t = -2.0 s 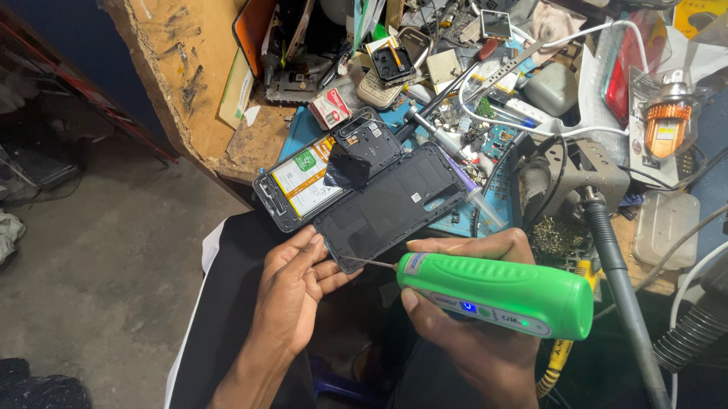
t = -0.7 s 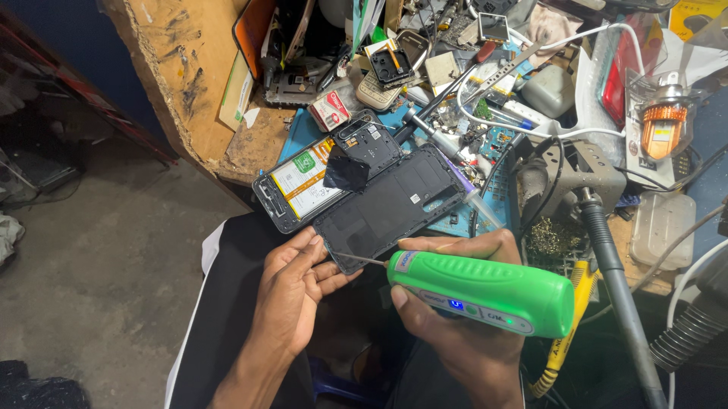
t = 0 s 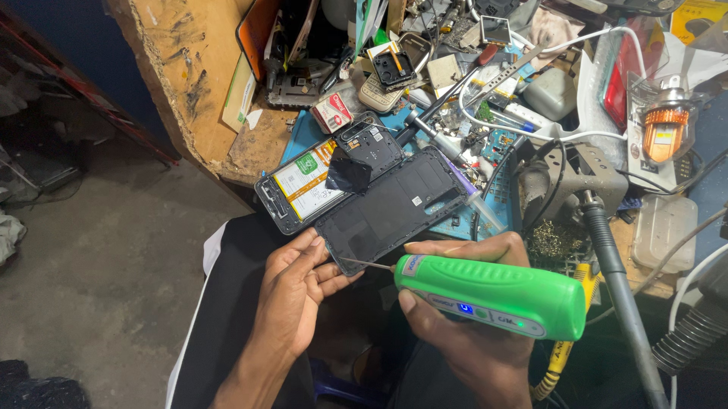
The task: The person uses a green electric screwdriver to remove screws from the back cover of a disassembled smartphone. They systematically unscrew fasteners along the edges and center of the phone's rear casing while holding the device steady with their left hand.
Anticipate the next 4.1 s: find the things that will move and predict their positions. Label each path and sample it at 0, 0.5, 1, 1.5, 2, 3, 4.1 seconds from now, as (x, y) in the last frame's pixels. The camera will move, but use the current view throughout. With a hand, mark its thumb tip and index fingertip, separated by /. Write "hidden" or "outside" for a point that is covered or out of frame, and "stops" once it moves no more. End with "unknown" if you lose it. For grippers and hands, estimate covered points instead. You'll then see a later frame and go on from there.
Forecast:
green electric screwdriver: (487, 294) (493, 296) (475, 292) (475, 293) (472, 293) (466, 290) (466, 291)
right hand: (400, 293)/(454, 257) (407, 297)/(458, 259) (393, 288)/(445, 253) (391, 285)/(446, 253) (389, 285)/(442, 254) (382, 281)/(436, 248) (382, 283)/(436, 251)

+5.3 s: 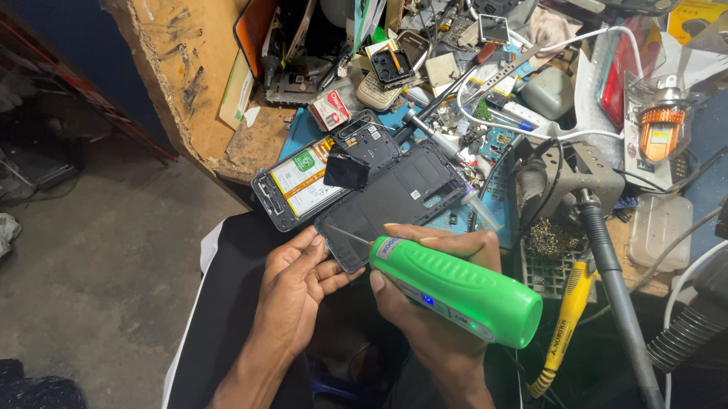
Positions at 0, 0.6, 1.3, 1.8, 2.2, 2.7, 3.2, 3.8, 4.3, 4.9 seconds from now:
green electric screwdriver: (453, 289) (450, 297) (441, 304) (461, 301) (478, 295) (498, 288) (516, 273) (515, 270) (521, 263) (526, 260)
left hand: (320, 236)/(345, 226) (324, 236)/(346, 223) (324, 234)/(343, 229) (323, 235)/(346, 224) (327, 238)/(346, 227) (328, 240)/(350, 231) (332, 237)/(348, 241) (330, 238)/(349, 237) stops
right hand: (373, 273)/(431, 244) (372, 273)/(432, 246) (364, 275)/(424, 252) (384, 265)/(444, 249) (399, 259)/(465, 243) (416, 249)/(483, 238) (433, 228)/(500, 223) (431, 225)/(498, 221) (433, 220)/(502, 213) (442, 213)/(514, 208)

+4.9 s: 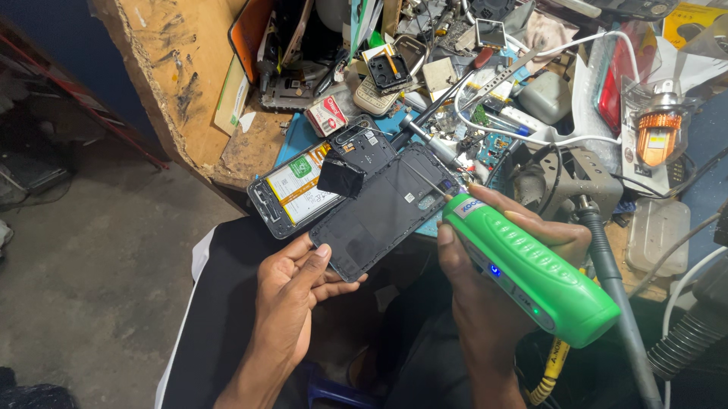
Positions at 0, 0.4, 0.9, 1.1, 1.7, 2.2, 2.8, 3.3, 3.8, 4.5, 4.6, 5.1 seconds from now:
green electric screwdriver: (527, 269) (533, 284) (512, 293) (513, 294) (503, 296) (495, 297) (484, 300) (485, 301) (494, 300) (513, 288) (519, 285) (537, 277)
left hand: (326, 245)/(346, 240) (327, 242)/(344, 244) (334, 237)/(321, 238) (388, 181)/(383, 168) (381, 164)/(385, 160) (369, 168)/(384, 149) (385, 142)/(382, 143) (382, 132)/(378, 118) (352, 163)/(341, 158) (340, 244)/(347, 248) (341, 243)/(348, 246) (341, 236)/(347, 241)
right hand: (441, 221)/(514, 216) (443, 235)/(515, 230) (437, 246)/(509, 240) (441, 250)/(510, 243) (437, 249)/(505, 245) (432, 248)/(493, 244) (422, 253)/(487, 247) (422, 254)/(487, 248) (430, 254)/(493, 246) (441, 244)/(506, 237) (444, 240)/(512, 232) (457, 238)/(523, 236)

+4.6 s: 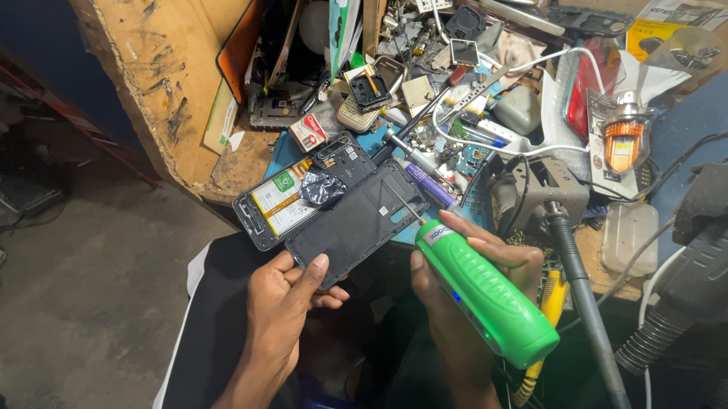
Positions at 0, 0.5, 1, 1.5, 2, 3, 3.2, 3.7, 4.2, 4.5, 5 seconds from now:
green electric screwdriver: (483, 290) (501, 282) (503, 274) (497, 266) (492, 263) (492, 265) (486, 271) (437, 298) (385, 309) (390, 313) (431, 305)
right hand: (416, 250)/(475, 241) (428, 248)/(488, 244) (429, 232)/(491, 228) (424, 226)/(483, 224) (419, 224)/(480, 215) (418, 228)/(479, 224) (413, 234)/(471, 222) (382, 249)/(440, 250) (355, 267)/(392, 259) (358, 267)/(396, 260) (369, 269)/(412, 238)

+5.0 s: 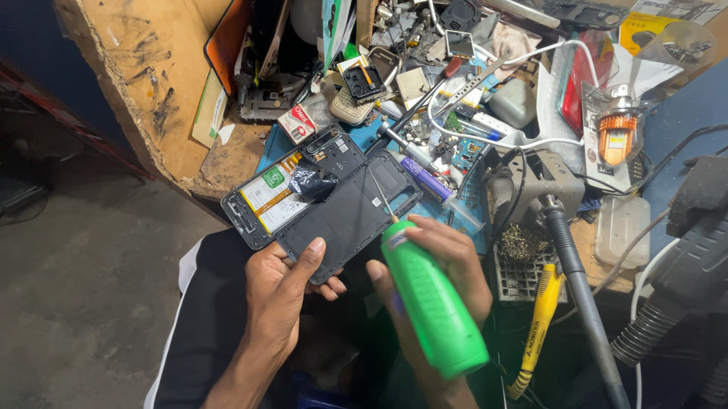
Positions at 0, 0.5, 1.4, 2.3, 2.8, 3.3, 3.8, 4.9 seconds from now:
green electric screwdriver: (432, 297) (404, 308) (384, 329) (389, 326) (394, 321) (389, 320) (385, 316) (377, 313)
left hand: (321, 242)/(327, 250) (319, 242)/(327, 248) (321, 241)/(329, 248) (325, 246)/(333, 242) (327, 246)/(328, 241) (332, 251)/(337, 246) stops
right hand: (369, 262)/(412, 229) (364, 291)/(388, 222) (398, 287)/(375, 244) (404, 264)/(371, 251) (405, 261)/(388, 274) (399, 258)/(383, 273) (396, 254)/(379, 268) (390, 251)/(374, 264)

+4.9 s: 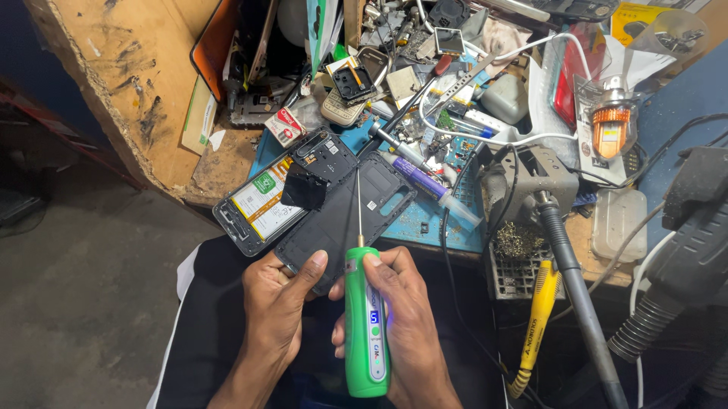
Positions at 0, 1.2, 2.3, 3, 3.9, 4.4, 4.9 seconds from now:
green electric screwdriver: (366, 319) (366, 308) (365, 310) (366, 314) (366, 318) (357, 328) (354, 329)
right hand: (378, 256)/(363, 269) (380, 245)/(365, 261) (377, 246)/(363, 260) (377, 250)/(361, 262) (376, 254)/(359, 267) (366, 265)/(356, 277) (360, 265)/(355, 277)

